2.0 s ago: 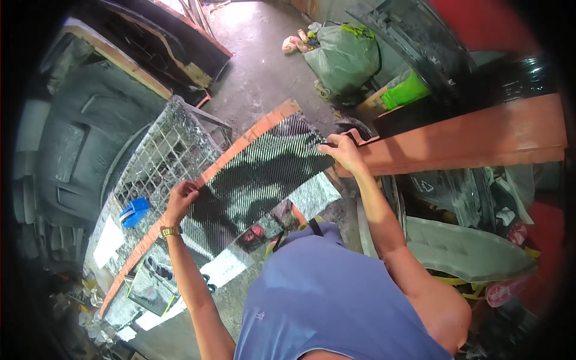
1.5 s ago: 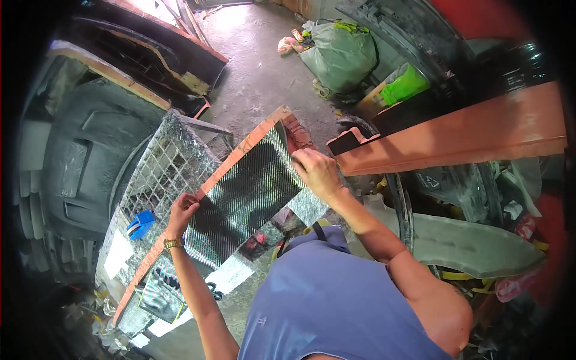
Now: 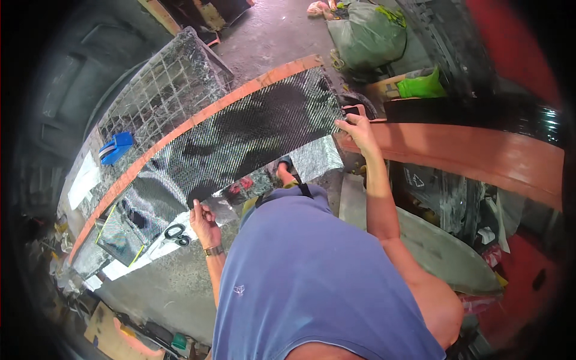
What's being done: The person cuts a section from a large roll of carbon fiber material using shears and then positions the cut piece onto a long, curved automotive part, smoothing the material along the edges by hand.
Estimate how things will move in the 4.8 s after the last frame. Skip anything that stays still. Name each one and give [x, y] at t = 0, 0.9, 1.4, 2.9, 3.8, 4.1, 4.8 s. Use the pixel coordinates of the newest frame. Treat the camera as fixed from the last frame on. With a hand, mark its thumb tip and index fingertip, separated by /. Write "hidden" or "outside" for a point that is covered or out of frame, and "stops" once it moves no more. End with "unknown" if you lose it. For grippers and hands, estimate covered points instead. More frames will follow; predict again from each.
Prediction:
black woven carbon fiber sheet: [216, 153] [224, 147] [230, 144] [224, 141] [220, 149] [216, 153] [203, 157]
left hand: [193, 201]/[199, 207] [306, 158]/[301, 128] [314, 157]/[309, 128] [319, 135]/[307, 105] [275, 171]/[281, 150] [272, 167]/[277, 148] [259, 167]/[270, 143]
right hand: [335, 121]/[340, 124] [336, 122]/[339, 123] [315, 135]/[320, 133] [317, 94]/[325, 96] [312, 157]/[306, 144] [305, 151]/[299, 138] [307, 156]/[303, 143]

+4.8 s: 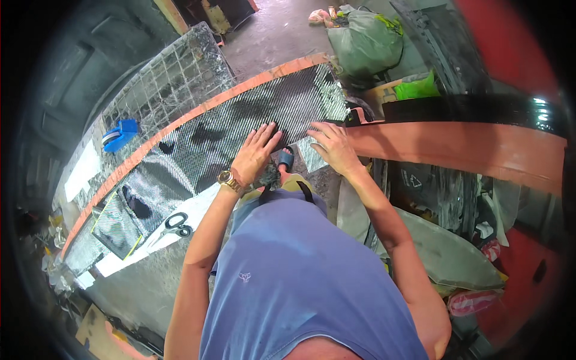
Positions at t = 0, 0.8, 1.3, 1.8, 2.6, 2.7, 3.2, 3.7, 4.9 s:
black woven carbon fiber sheet: [212, 144] [213, 147] [209, 148] [218, 137] [233, 129] [235, 129] [232, 127] [223, 133] [222, 133]
left hand: [266, 157]/[279, 133] [280, 166]/[277, 139] [232, 184]/[219, 160] [287, 128]/[283, 102] [321, 127]/[311, 99] [322, 127]/[311, 99] [322, 121]/[312, 97] [281, 98]/[275, 79] [278, 95]/[280, 89]
right hand: [315, 147]/[311, 133] [335, 117]/[335, 106] [304, 151]/[298, 137] [308, 118]/[307, 103] [321, 77]/[320, 70] [322, 82]/[321, 76] [328, 85]/[329, 76] [296, 89]/[288, 94] [297, 86]/[294, 93]

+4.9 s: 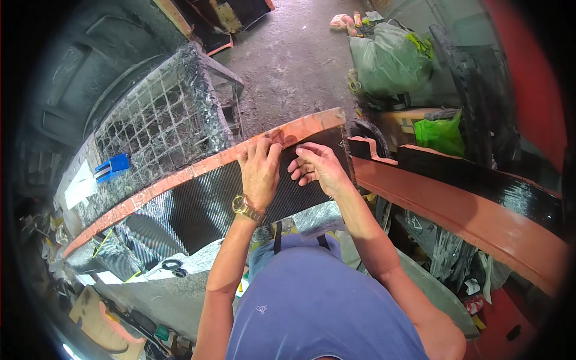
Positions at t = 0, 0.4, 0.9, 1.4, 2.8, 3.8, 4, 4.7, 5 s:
black woven carbon fiber sheet: [211, 203] [210, 203] [211, 207] [212, 204] [220, 200] [217, 203] [223, 198] [230, 194] [225, 194]
left hand: [276, 156]/[279, 149] [281, 187]/[283, 168] [285, 191]/[278, 162] [284, 192]/[278, 163] [319, 180]/[317, 150] [321, 180]/[319, 152] [314, 185]/[313, 158] [310, 200]/[306, 170] [309, 197]/[306, 168]
right hand: [299, 149]/[295, 154] [302, 148]/[297, 154] [300, 145]/[297, 151] [297, 146]/[292, 151] [323, 141]/[320, 123] [335, 150]/[336, 136] [324, 164]/[316, 159] [316, 155]/[314, 152] [317, 154]/[315, 151]

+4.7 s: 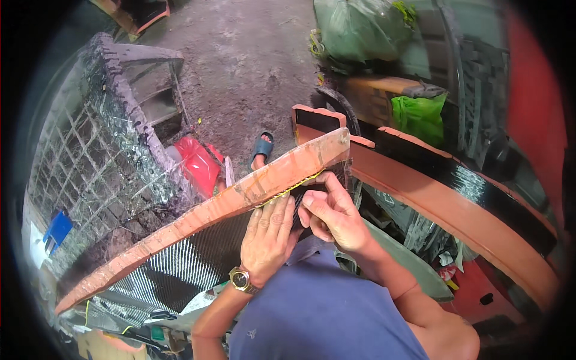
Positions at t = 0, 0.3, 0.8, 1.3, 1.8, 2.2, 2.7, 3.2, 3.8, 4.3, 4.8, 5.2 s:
black woven carbon fiber sheet: [203, 256] [198, 261] [210, 264] [217, 272] [204, 269] [202, 268] [197, 266] [197, 265] [197, 265] [197, 259] [191, 260] [190, 257]
left hand: [296, 230]/[289, 199] [294, 225]/[288, 195] [308, 208]/[305, 175] unknown
right hand: [309, 195]/[301, 183] [311, 194]/[304, 184] [342, 185]/[344, 174] [312, 209]/[322, 206] [335, 170]/[342, 164] [323, 180]/[338, 172] [328, 181]/[332, 176] [328, 171]/[335, 169] [345, 173]/[352, 159] [341, 214]/[351, 212] [335, 205]/[342, 198] [329, 175]/[333, 173]

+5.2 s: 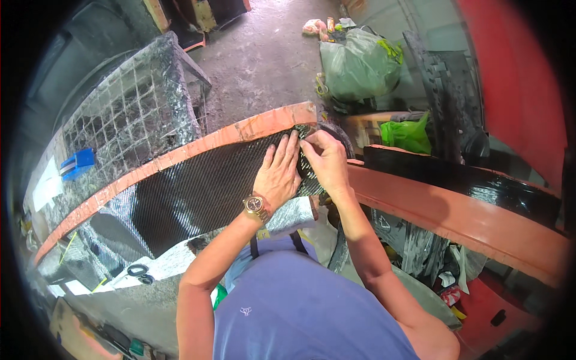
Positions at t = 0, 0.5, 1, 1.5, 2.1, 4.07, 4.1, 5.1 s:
black woven carbon fiber sheet: [185, 198] [187, 197] [188, 197] [189, 197] [190, 196] [174, 203] [176, 204] [172, 200]
left hand: [294, 171]/[295, 141] [294, 178]/[296, 147] [301, 179]/[298, 148] [302, 172]/[300, 137] [296, 191]/[296, 158] [302, 207]/[296, 177] [301, 206]/[294, 177] [268, 222]/[253, 191]
right hand: [304, 143]/[308, 144] [310, 155]/[319, 152] [303, 149]/[315, 152] [327, 141]/[330, 149] [305, 185]/[312, 182] [308, 193]/[315, 193] [307, 193]/[313, 193] [321, 210]/[323, 196]

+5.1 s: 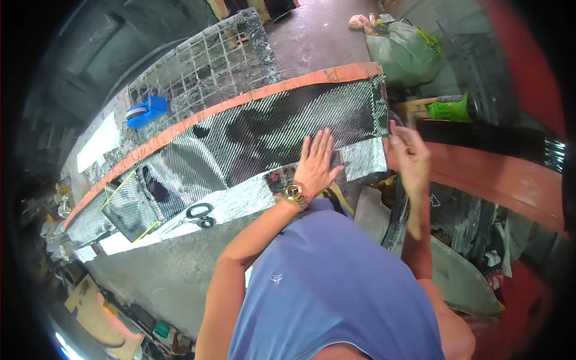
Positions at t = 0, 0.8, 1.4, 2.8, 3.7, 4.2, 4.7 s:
black woven carbon fiber sheet: [250, 142] [231, 144] [206, 148] [214, 153] [198, 165] [194, 166] [165, 182]
left hand: [342, 167]/[330, 136] [245, 184]/[246, 180] [243, 163]/[248, 164] [193, 171]/[192, 172] [127, 216]/[123, 215] [108, 230]/[99, 226] [90, 239]/[80, 237]
right hand: [395, 138]/[395, 129] [295, 177]/[287, 153] [305, 166]/[285, 150] [294, 170]/[290, 145] [305, 126]/[327, 107] [297, 126]/[320, 106] [308, 123]/[327, 104]

